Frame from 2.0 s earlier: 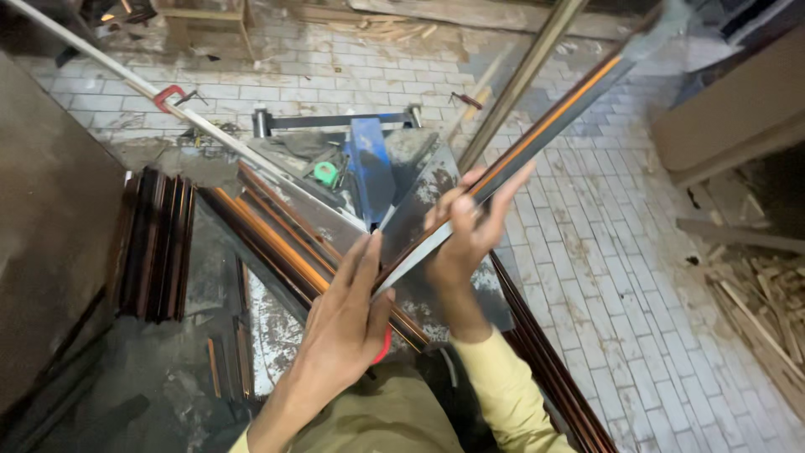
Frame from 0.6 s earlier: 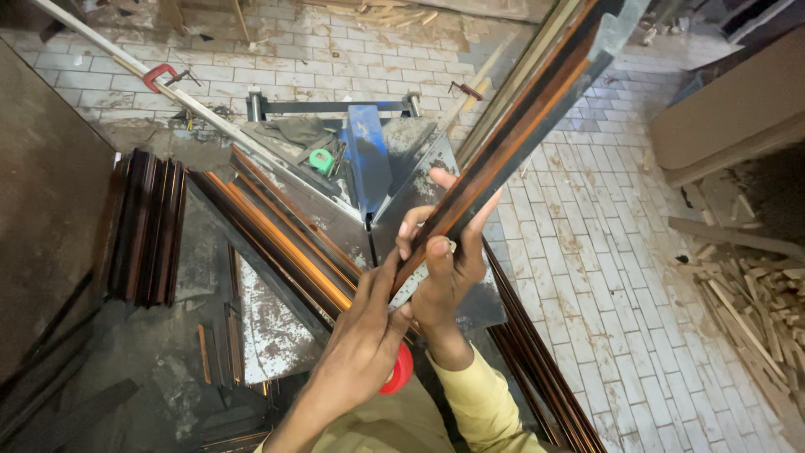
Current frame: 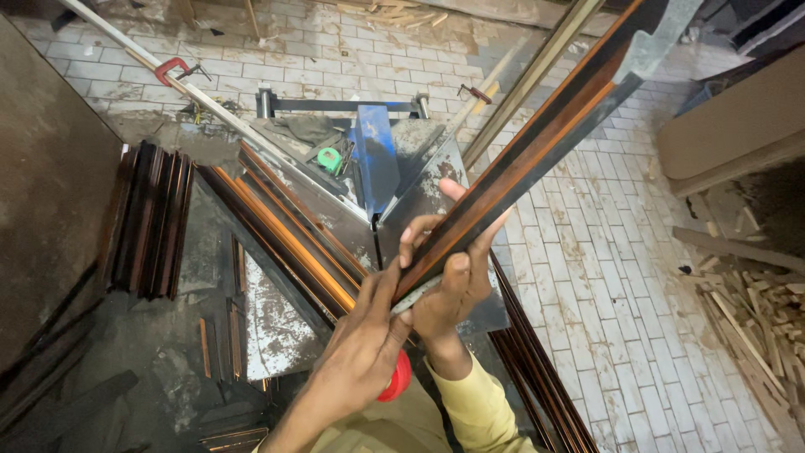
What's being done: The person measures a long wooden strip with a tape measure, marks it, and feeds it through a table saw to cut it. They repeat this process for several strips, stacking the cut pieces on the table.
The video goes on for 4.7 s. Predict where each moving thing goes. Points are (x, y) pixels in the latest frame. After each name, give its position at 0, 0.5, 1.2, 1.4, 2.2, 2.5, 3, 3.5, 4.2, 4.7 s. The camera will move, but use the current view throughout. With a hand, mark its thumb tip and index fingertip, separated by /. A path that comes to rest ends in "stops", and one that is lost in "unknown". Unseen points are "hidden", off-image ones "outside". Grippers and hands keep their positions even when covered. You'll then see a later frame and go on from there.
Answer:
long dark molding strip with copper trim: (528, 157) (503, 147) (443, 116) (446, 216) (517, 229) (512, 220) (519, 195) (557, 242) (460, 278) (468, 319)
red tape measure: (394, 377) (394, 370) (411, 269) (399, 227) (327, 196) (340, 175) stops
left hand: (409, 311)/(395, 255) (414, 307)/(413, 271) (429, 226)/(431, 197) (420, 217)/(420, 211) (335, 189)/(330, 187) (346, 173)/(334, 155) (381, 261)/(395, 230) (420, 302)/(436, 277) (429, 328)/(421, 315) (397, 391)/(391, 374)
right hand: (472, 257)/(506, 188) (398, 263)/(506, 177) (442, 193)/(463, 97) (441, 238)/(414, 180) (452, 255)/(411, 240) (443, 252)/(404, 241) (449, 249)/(400, 235) (474, 282)/(453, 262) (457, 325)/(453, 325) (454, 308)/(449, 306)

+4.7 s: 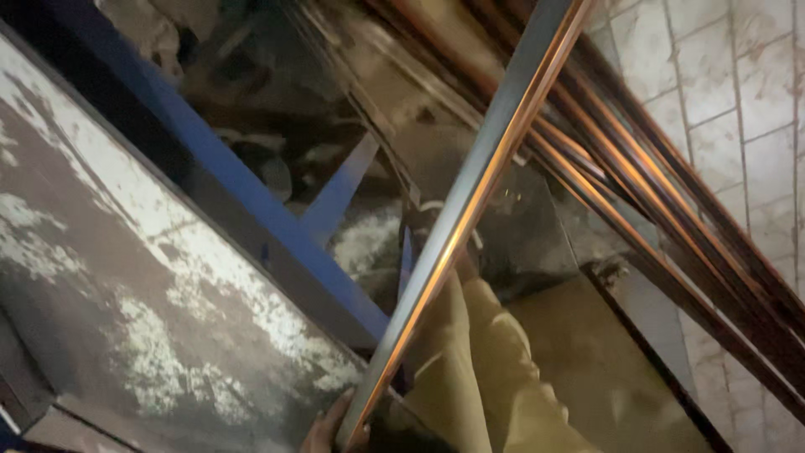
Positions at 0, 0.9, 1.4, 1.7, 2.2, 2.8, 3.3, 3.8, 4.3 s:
long dark molding strip with copper trim: (478, 182) (462, 185) (482, 186) (449, 174) (457, 155) (300, 233) (241, 360) (264, 313) (143, 295)
left hand: (361, 412)/(351, 379) (367, 414)/(358, 383) (370, 422)/(356, 390) (372, 408)/(356, 382) (373, 399)/(356, 374) outside outside/(181, 431) outside (133, 415)/(104, 391)
right hand: (432, 205)/(427, 193) (448, 206)/(442, 193) (440, 212)/(437, 200) (435, 209)/(437, 195) (419, 216)/(430, 195) (317, 402)/(277, 409) (279, 337)/(245, 326) (264, 310)/(223, 303) (220, 273)/(159, 273)

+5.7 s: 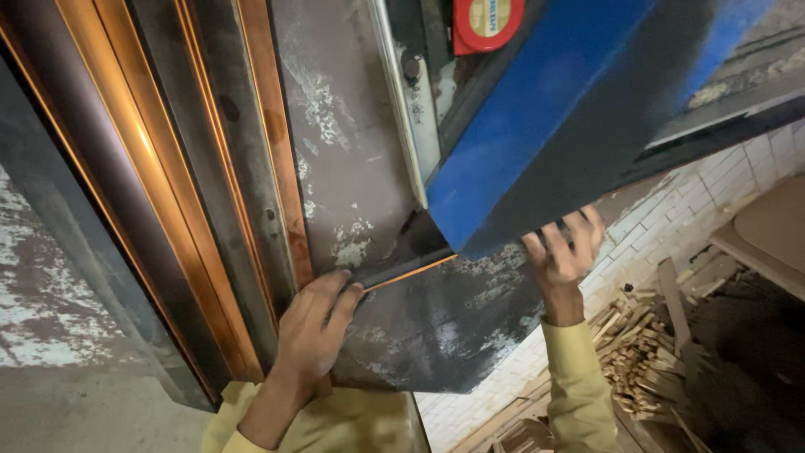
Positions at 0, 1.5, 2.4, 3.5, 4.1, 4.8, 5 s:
long dark molding strip with copper trim: (585, 201) (554, 213) (524, 200) (565, 210) (428, 253) (428, 249) (431, 246)
left hand: (348, 310)/(355, 285) (301, 315)/(307, 300) (294, 281)/(136, 209) (321, 310)/(325, 283) (312, 317)/(314, 289) (310, 317)/(311, 272) (306, 311)/(315, 270)
right hand: (528, 224)/(540, 215) (487, 234)/(508, 224) (519, 215)/(537, 193) (509, 235)/(524, 233) (524, 229)/(526, 226) (516, 218)/(518, 216) (517, 217)/(519, 216)

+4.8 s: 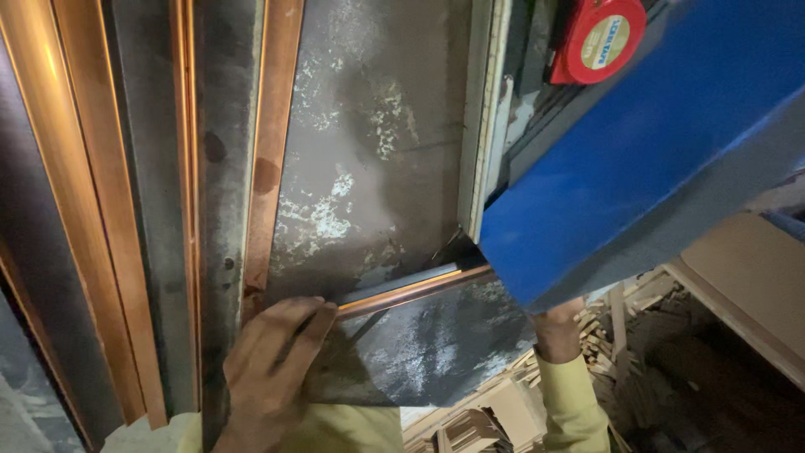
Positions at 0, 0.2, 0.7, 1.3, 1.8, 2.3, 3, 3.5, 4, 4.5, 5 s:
long dark molding strip with copper trim: (447, 281) (449, 277) (452, 274) (453, 275) (449, 270) (454, 256) (570, 207) (580, 196) (585, 205) (590, 212) (587, 212)
worn metal sliding saw table with blue guard: (447, 249) (447, 249) (447, 249) (447, 249) (447, 249) (447, 249) (447, 249) (447, 249) (447, 249) (452, 235) (458, 231)
left hand: (319, 352)/(326, 303) (311, 342)/(328, 299) (327, 328)/(330, 289) (326, 336)/(331, 292) (320, 328)/(325, 280) (317, 327)/(327, 267) (309, 256)/(317, 232) (303, 242)/(307, 222) (318, 252)/(314, 223) (330, 257)/(329, 234) (313, 237)/(318, 230)
right hand: (530, 251)/(533, 250) (531, 251)/(535, 250) (537, 255)/(542, 254) (536, 258)/(541, 257) (534, 258)/(540, 257) (530, 254)/(536, 254) (510, 221)/(496, 195) (503, 212)/(491, 185) (498, 214)/(504, 179) (500, 204)/(505, 173) (497, 207)/(505, 169)

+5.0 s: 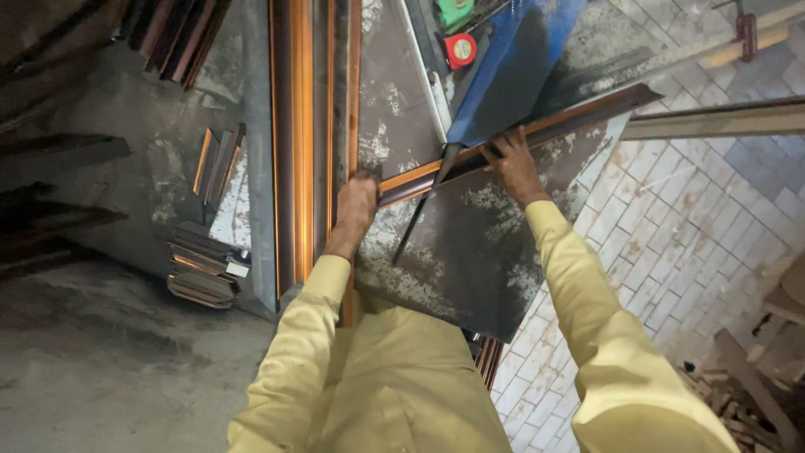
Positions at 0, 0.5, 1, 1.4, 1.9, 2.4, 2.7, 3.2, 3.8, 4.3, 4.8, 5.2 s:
long dark molding strip with copper trim: (518, 140) (548, 128) (549, 130) (547, 137) (530, 178) (511, 184) (516, 183) (517, 176) (535, 144) (550, 131) stops
short dark molding offcut: hidden (386, 179) (336, 222) hidden hidden hidden hidden hidden hidden hidden hidden hidden
left hand: (377, 177)/(379, 178) (369, 204)/(361, 197) (335, 207)/(334, 196) outside (437, 233)/(435, 206) (414, 225)/(412, 211) (416, 224)/(413, 205) (414, 227)/(399, 213) (426, 199)/(423, 182) (441, 178)/(441, 160) (344, 187)/(344, 181) (239, 211)/(212, 194)
right hand: (482, 169)/(475, 143) (476, 171)/(473, 147) (480, 153)/(490, 128) (483, 167)/(475, 139) (473, 204)/(480, 196) (453, 209)/(457, 197) (455, 206)/(454, 197) (455, 201)/(456, 193) (462, 183)/(461, 163) (471, 170)/(470, 140) (477, 168)/(475, 144) (479, 168)/(476, 144)

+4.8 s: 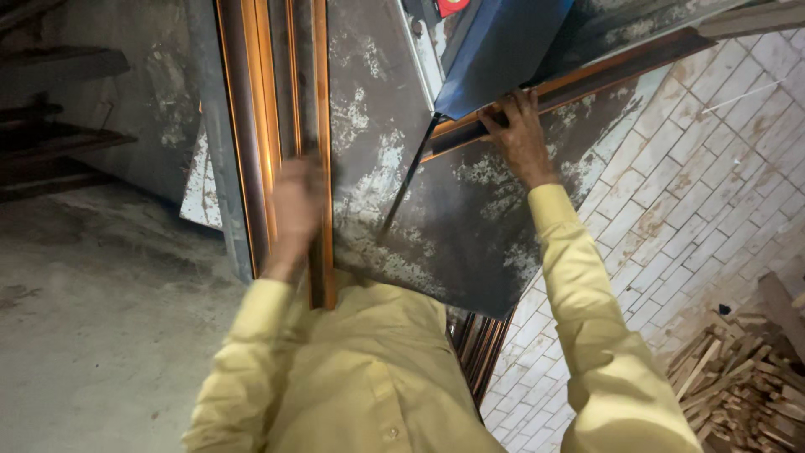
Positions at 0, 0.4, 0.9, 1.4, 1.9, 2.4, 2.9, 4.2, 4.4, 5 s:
left hand: (319, 163)/(318, 156) (213, 186)/(183, 168) (210, 184)/(194, 176) (210, 186)/(191, 173) (206, 188)/(195, 188) (206, 188)/(198, 191) (210, 185)/(201, 188) (216, 173)/(188, 178) (221, 178)/(177, 183) (200, 187)/(177, 173)

